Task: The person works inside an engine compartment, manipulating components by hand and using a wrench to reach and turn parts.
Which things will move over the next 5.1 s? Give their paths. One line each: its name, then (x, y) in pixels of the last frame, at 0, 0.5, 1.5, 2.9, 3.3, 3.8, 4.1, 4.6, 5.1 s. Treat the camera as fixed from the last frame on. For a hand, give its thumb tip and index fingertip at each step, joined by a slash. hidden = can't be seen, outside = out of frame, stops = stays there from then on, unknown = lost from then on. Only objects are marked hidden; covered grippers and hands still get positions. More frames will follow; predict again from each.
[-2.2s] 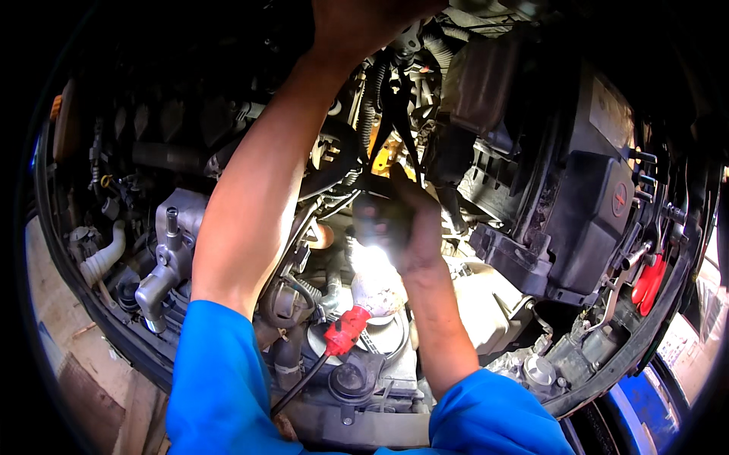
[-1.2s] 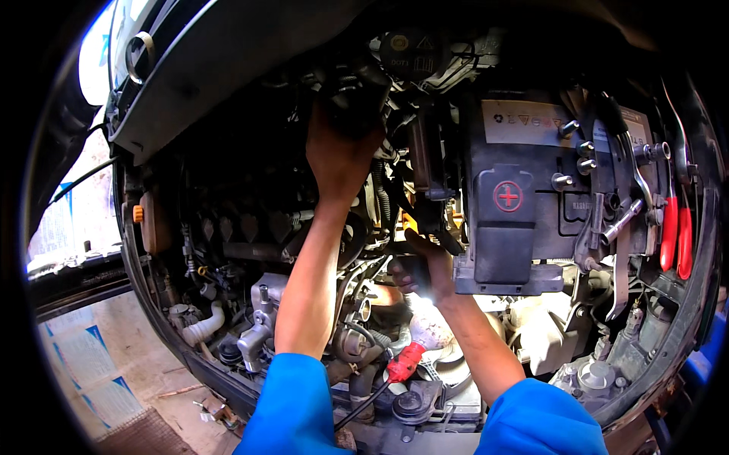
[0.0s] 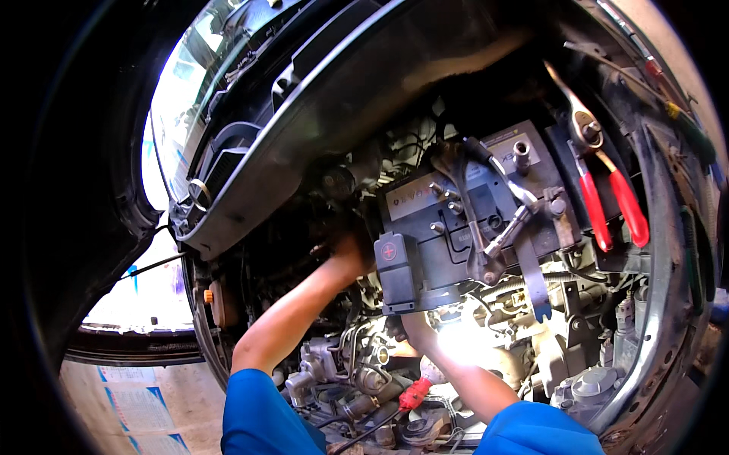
black metal pliers: hidden (391, 263) (379, 273) (378, 271) (379, 267) (375, 267) (383, 265) (385, 264) (389, 262)
throttle body with silver flange: hidden hidden hidden hidden (338, 239) (337, 238) (342, 230) (344, 224) (347, 222)
left hand: (385, 232)/(393, 213) (364, 250)/(369, 237) (360, 254)/(378, 224) (363, 259)/(368, 236) (360, 249)/(371, 230) (358, 246)/(370, 227) (360, 243)/(372, 228) (364, 241)/(376, 233) (366, 235)/(375, 231)
right hand: (396, 295)/(392, 312) (391, 305)/(392, 310) (386, 302)/(382, 307) (385, 300)/(375, 306) (389, 309)/(385, 313) (392, 317)/(395, 322) (403, 320)/(401, 320) (407, 325)/(408, 322) (405, 319)/(410, 321)

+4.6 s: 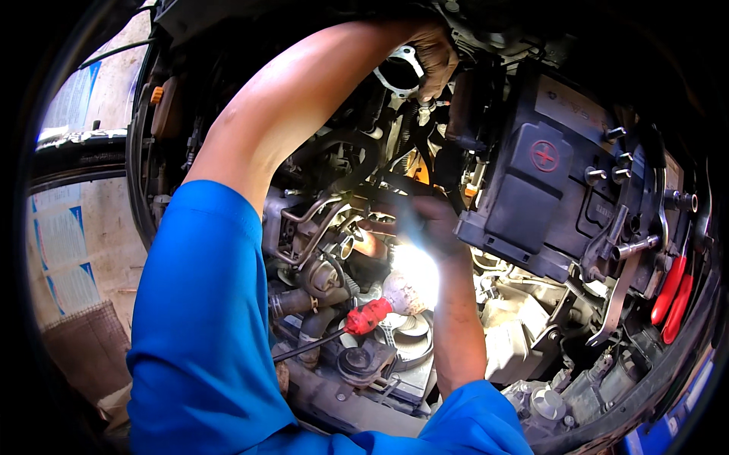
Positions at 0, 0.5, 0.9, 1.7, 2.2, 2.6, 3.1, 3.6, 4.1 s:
right hand: (403, 230)/(407, 227) (402, 221)/(406, 225) (409, 212)/(410, 219) (425, 187)/(400, 159) (417, 191)/(401, 178) (426, 188)/(395, 167) (421, 192)/(383, 174) (417, 203)/(388, 177) (417, 194)/(386, 169)

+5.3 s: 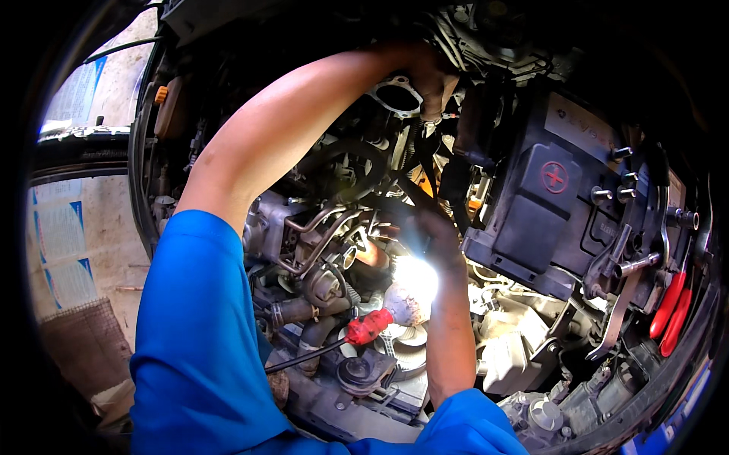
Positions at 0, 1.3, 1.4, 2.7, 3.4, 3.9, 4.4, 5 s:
black metal pliers: (423, 157) (163, 293) (127, 334) (303, 342) (330, 356) (369, 317) (385, 267) (403, 197)
throttle body with silver flange: (399, 94) (422, 128) (422, 128) (422, 128) (422, 128) (422, 128) (429, 108) (403, 81)
left hand: (423, 118)/(432, 112) (127, 305)/(187, 257) (113, 347)/(158, 299) (264, 346)/(285, 346) (321, 365)/(337, 350) (352, 335)/(374, 323) (451, 132)/(418, 81) (426, 33)/(407, 18)
right hand: (411, 220)/(396, 206) (219, 431)/(208, 321) outside/(193, 355) (378, 405)/(361, 393) (339, 432)/(314, 387) (357, 379)/(332, 362) (390, 312)/(388, 325) (385, 240)/(376, 238)

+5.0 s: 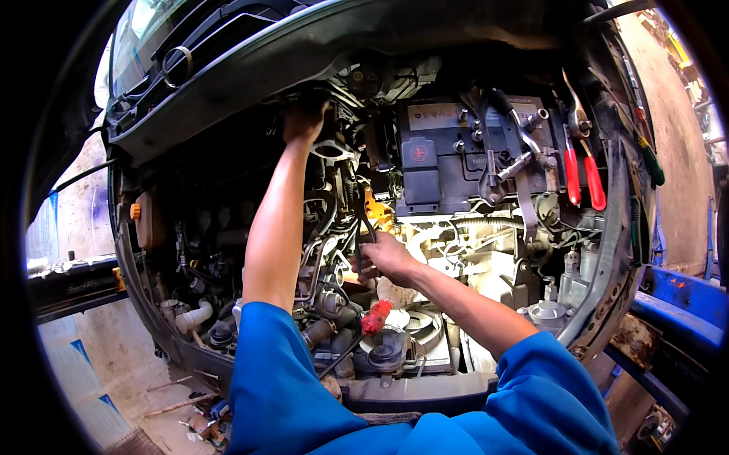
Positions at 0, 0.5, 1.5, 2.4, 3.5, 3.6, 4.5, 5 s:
black metal pliers: (361, 216) (357, 182) (362, 178) (365, 196) (360, 190) (358, 190) (355, 179) (356, 181)
throttle body with silver flange: (329, 139) (329, 130) (356, 127) (356, 149) (321, 136) stops
left hand: (331, 98)/(314, 90) (336, 90)/(316, 82) (363, 88)/(346, 72) (356, 169)/(336, 121) (314, 134)/(287, 99) (313, 135)/(284, 102) (313, 133)/(293, 103) (312, 135)/(294, 107)
right hand: (362, 250)/(356, 252) (355, 223)/(346, 211) (369, 225)/(343, 200) (373, 251)/(359, 243) (368, 250)/(347, 232) (364, 242)/(347, 226) (368, 227)/(347, 205) (366, 226)/(353, 215)

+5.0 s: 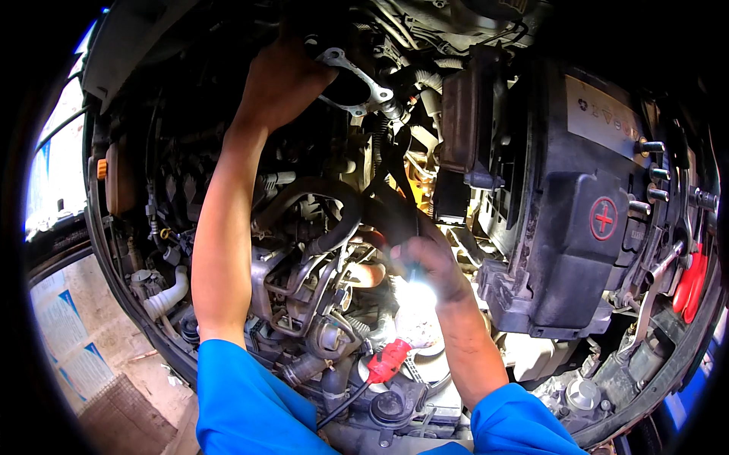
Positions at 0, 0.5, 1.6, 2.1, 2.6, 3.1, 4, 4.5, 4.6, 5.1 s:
throttle body with silver flange: (349, 74) (354, 73) (350, 75) (352, 74) (352, 74) (352, 75) (352, 75) (356, 76) (366, 84) (401, 81)
left hand: (328, 69)/(305, 22) (329, 65)/(305, 15) (334, 53)/(306, 3) (333, 54)/(305, 5) (340, 53)/(312, 1) (346, 48)/(302, 0) (345, 49)/outside (341, 65)/(303, 3) (347, 75)/(306, 5) (370, 74)/outside
right hand: (399, 248)/(378, 216) (406, 259)/(396, 257) (400, 233)/(388, 219) (388, 245)/(380, 234) (406, 241)/(387, 185) (384, 233)/(381, 221) (392, 202)/(377, 199) (394, 208)/(391, 213) (396, 206)/(395, 221) (392, 196)/(388, 202)

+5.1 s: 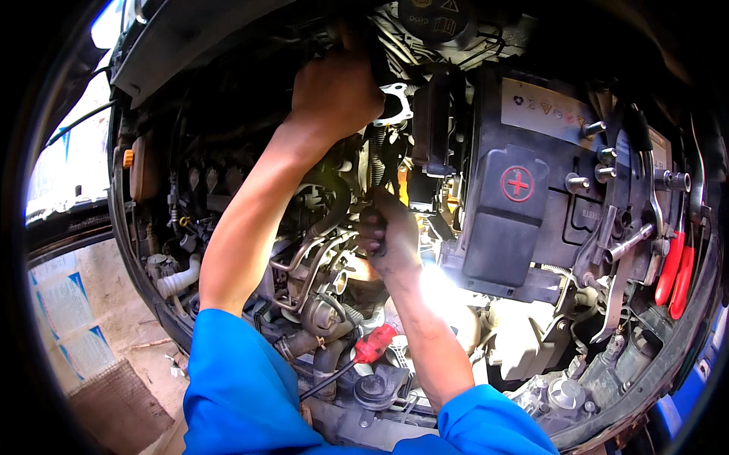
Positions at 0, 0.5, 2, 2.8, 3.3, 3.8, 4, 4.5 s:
black metal pliers: (391, 165) (388, 167) (382, 167) (377, 164) (376, 147) (379, 148) (379, 152) (376, 157)
throttle body with silver flange: (385, 96) (379, 104) (351, 99) (348, 95) (350, 93) (353, 91) (353, 92) (369, 104)
left hand: (360, 91)/(338, 21) (358, 97)/(341, 33) (335, 89)/(301, 28) (338, 89)/(298, 36) (338, 86)/(306, 40) (341, 86)/(302, 32) (338, 88)/(299, 32) (327, 113)/(373, 78)
right hand: (380, 193)/(377, 198) (380, 193)/(377, 200) (363, 200)/(355, 194) (358, 199)/(359, 194) (363, 167)/(357, 166) (371, 171)/(360, 174) (366, 182)/(354, 183) (371, 191)/(365, 194)

